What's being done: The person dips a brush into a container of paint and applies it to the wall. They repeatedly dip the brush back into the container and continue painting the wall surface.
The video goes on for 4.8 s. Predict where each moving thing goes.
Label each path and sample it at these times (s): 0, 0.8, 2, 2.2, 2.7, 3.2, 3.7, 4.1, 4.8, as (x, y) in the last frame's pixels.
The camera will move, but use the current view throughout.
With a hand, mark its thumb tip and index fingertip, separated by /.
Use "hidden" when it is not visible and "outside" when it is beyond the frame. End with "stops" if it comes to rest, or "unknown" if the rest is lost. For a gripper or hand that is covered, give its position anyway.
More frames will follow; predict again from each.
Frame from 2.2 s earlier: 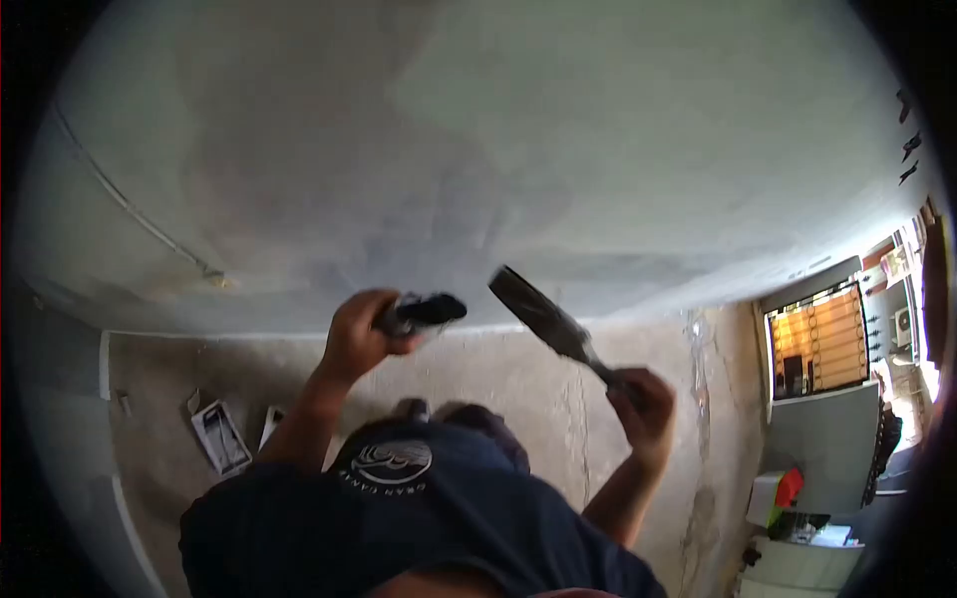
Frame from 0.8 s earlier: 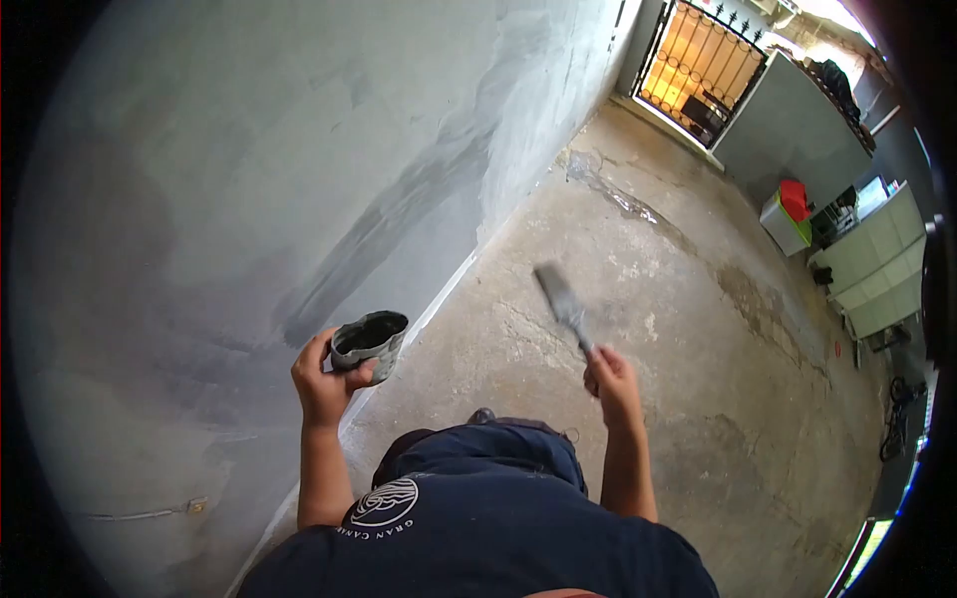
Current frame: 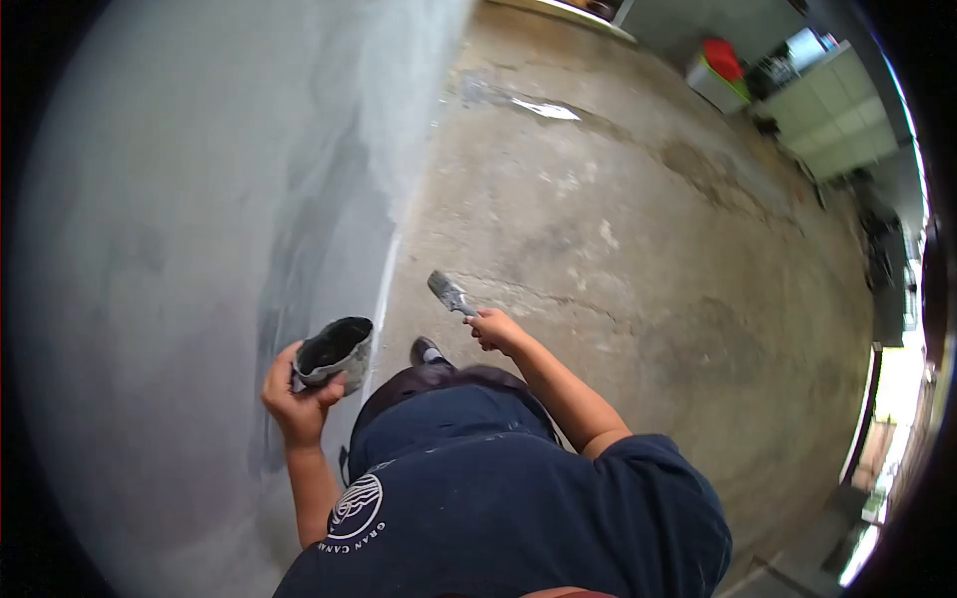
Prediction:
paint brush: (456, 300) (477, 179) (407, 135) (392, 158) (384, 186) (379, 203) (378, 211) (383, 188) (373, 223)
small gray paint container: (333, 356) (434, 119) (452, 128) (465, 120) (476, 102) (479, 139) (476, 162) (425, 351) (432, 445)
left hand: (349, 376)/(303, 349) (435, 118)/(409, 106) (477, 112)/(420, 150) (492, 106)/(434, 139) (500, 90)/(444, 117) (497, 127)/(453, 155) (502, 155)/(444, 177) (449, 360)/(396, 367) (456, 457)/(407, 458)
right hand: (465, 317)/(465, 322) (486, 194)/(485, 199) (422, 157)/(429, 154) (413, 173)/(417, 170) (418, 195)/(416, 191) (407, 217)/(408, 212) (408, 220)/(409, 217) (410, 196)/(409, 193) (402, 229)/(399, 226)

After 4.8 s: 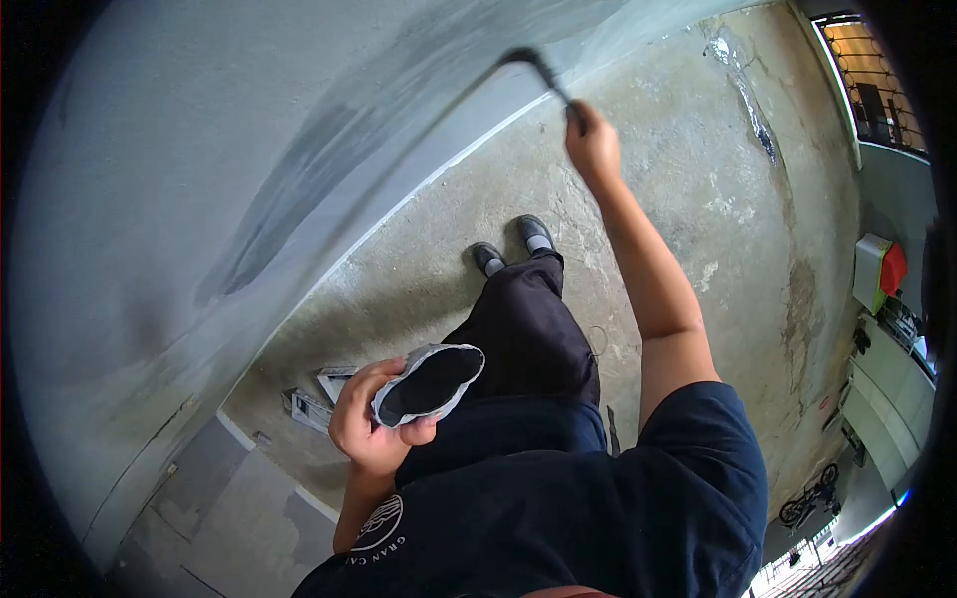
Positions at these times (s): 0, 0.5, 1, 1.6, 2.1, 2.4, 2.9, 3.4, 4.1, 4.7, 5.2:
paint brush: (549, 78) (488, 128) (487, 145) (521, 104) (575, 84) (403, 211) (503, 114) (478, 141) (460, 160) (444, 189) (443, 180)
small gray paint container: (429, 384) (541, 366) (627, 362) (630, 388) (601, 431) (474, 460) (319, 435) (314, 448) (340, 489) (259, 469) (250, 454)
left hand: (447, 423)/(388, 371) (562, 410)/(483, 352) (652, 413)/(564, 353) (658, 425)/(573, 388) (629, 475)/(532, 420) (503, 509)/(408, 445) (335, 464)/(288, 421) (331, 477)/(278, 431) (366, 522)/(303, 470) (271, 490)/(239, 460) (261, 474)/(236, 446)
right hand: (571, 111)/(570, 105) (531, 168)/(531, 159) (535, 172)/(530, 164) (541, 145)/(540, 136) (578, 123)/(579, 123) (461, 228)/(457, 216) (509, 155)/(515, 149) (503, 179)/(508, 165) (481, 196)/(486, 187) (453, 236)/(463, 224) (447, 219)/(455, 216)

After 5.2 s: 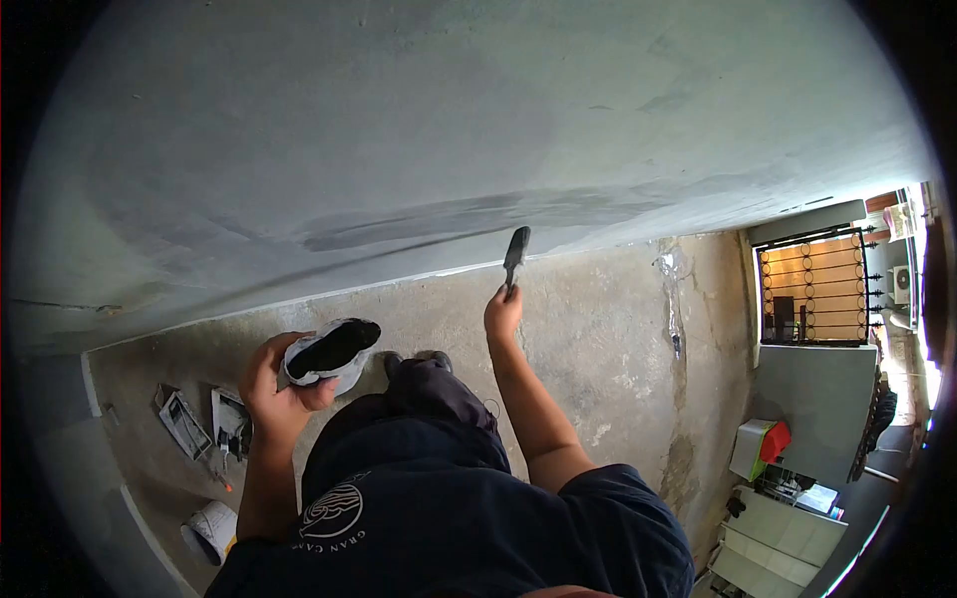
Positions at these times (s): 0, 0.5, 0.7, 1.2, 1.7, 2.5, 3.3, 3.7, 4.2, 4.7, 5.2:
paint brush: (514, 257) (551, 264) (562, 240) (564, 244) (545, 245) (542, 262) (537, 243) (573, 256) (568, 261) (522, 270) (446, 278)
small gray paint container: (330, 354) (441, 356) (506, 367) (539, 413) (550, 399) (373, 394) (249, 368) (310, 454) (389, 482) (418, 432) (285, 378)
left hand: (337, 380)/(299, 342) (456, 383)/(397, 344) (526, 394)/(460, 358) (566, 437)/(496, 416) (574, 422)/(507, 400) (390, 424)/(323, 380) (251, 396)/(208, 370) (322, 476)/(272, 470) (406, 505)/(351, 500) (438, 463)/(368, 437) (292, 402)/(253, 367)
right hand: (505, 283)/(506, 285) (545, 282)/(539, 287) (563, 256)/(557, 262) (561, 259)/(557, 263) (546, 264)/(539, 269) (534, 281)/(535, 284) (532, 254)/(525, 265) (560, 266)/(553, 274) (560, 283)/(560, 284) (519, 287)/(515, 295) (463, 313)/(465, 307)

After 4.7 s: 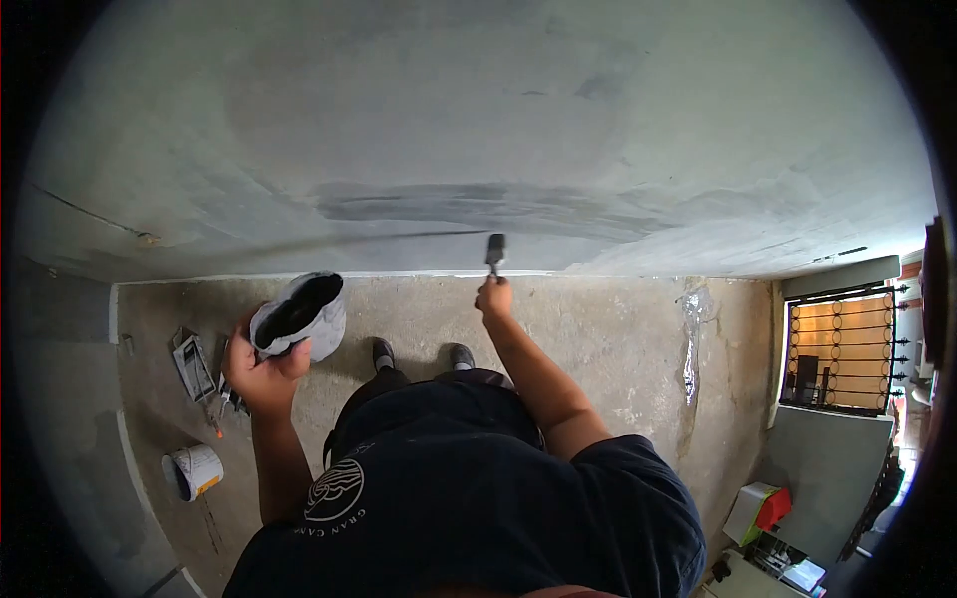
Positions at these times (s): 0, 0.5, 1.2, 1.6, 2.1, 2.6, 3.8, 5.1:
paint brush: (493, 257) (420, 252) (440, 237) (500, 245) (400, 247) (422, 243) (381, 241) (400, 244)
small gray paint container: (301, 315) (242, 272) (270, 300) (312, 342) (278, 372) (243, 343) (172, 285) (172, 340)
left hand: (304, 342)/(268, 309) (239, 288)/(225, 263) (267, 317)/(251, 287) (314, 368)/(285, 326) (286, 397)/(252, 361) (244, 365)/(221, 330) (170, 302)/(161, 274) (171, 363)/(156, 333)
right hand: (488, 272)/(484, 280) (428, 285)/(432, 280) (437, 260)/(438, 264) (493, 274)/(494, 276) (415, 276)/(420, 275) (415, 267)/(422, 264) (375, 266)/(384, 264) (392, 266)/(398, 264)

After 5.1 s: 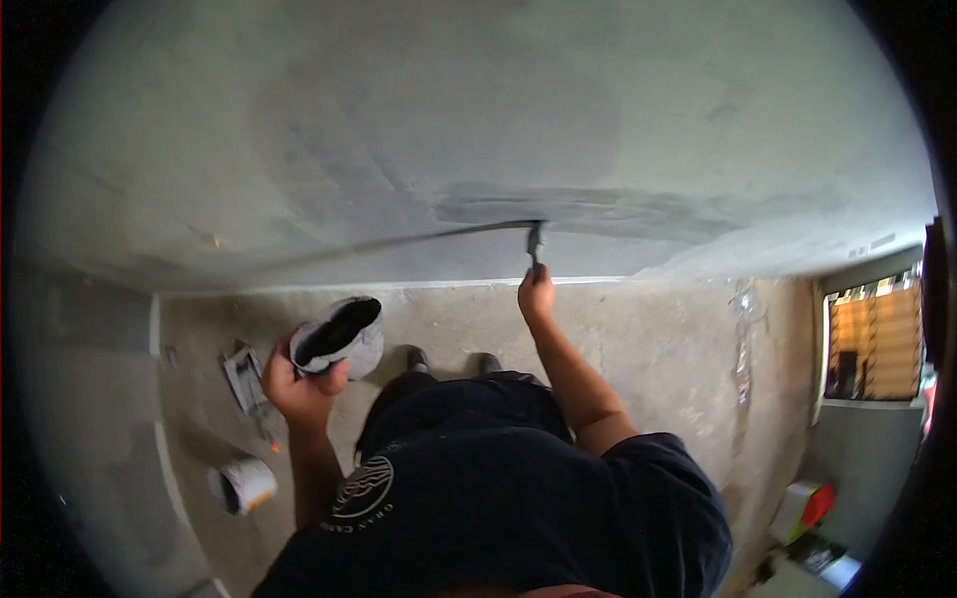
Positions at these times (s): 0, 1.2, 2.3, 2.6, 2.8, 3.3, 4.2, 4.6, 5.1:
paint brush: (535, 247) (537, 245) (507, 283) (506, 289) (509, 292) (527, 279) (530, 265) (469, 260) (454, 259)
small gray paint container: (338, 338) (237, 275) (283, 255) (283, 262) (289, 272) (303, 275) (261, 276) (254, 286) (212, 294)
left hand: (343, 363)/(307, 331) (234, 291)/(223, 262) (273, 266)/(263, 242) (274, 279)/(266, 249) (280, 288)/(274, 256) (294, 294)/(278, 260) (261, 292)/(240, 273) (255, 302)/(238, 282) (210, 308)/(197, 292)
right hand: (530, 267)/(533, 266) (530, 264)/(535, 266) (507, 303)/(503, 313) (506, 310)/(504, 318) (507, 312)/(504, 317) (523, 298)/(524, 311) (532, 283)/(529, 288) (474, 288)/(479, 285) (455, 286)/(455, 287)

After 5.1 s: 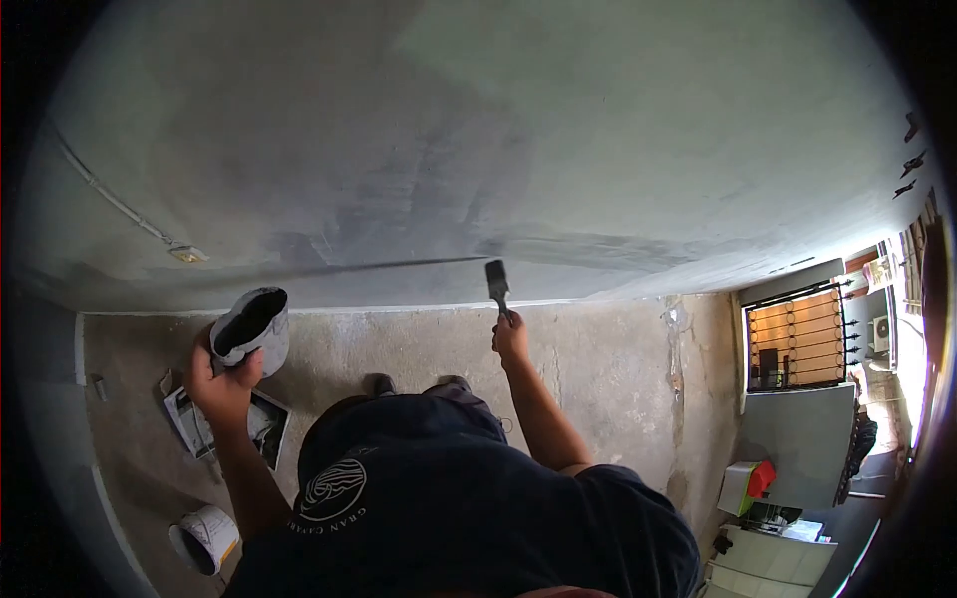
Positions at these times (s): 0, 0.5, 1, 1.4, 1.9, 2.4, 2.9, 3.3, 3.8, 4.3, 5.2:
paint brush: (498, 289) (492, 326) (540, 374) (581, 414) (670, 380) (691, 473) (761, 426) (719, 504) (646, 595) outside outside
small gray paint container: (251, 329) (310, 315) (375, 408) (532, 528) (546, 550) (565, 527) (507, 544) outside (578, 585) outside outside
left hand: (254, 350)/(220, 324) (312, 338)/(275, 299) (384, 433)/(339, 402) (528, 539)/(496, 536) (524, 560)/(535, 583) (532, 540)/(565, 548) (498, 556)/(474, 566) outside (553, 596)/(576, 597) outside outside
right hand: (501, 314)/(497, 315) (498, 346)/(498, 354) (548, 394)/(546, 400) (599, 444)/(597, 440) (692, 416)/(690, 405) (716, 489)/(728, 477) (752, 475)/(750, 460) (733, 528)/(736, 514) (670, 581)/(677, 579) outside outside

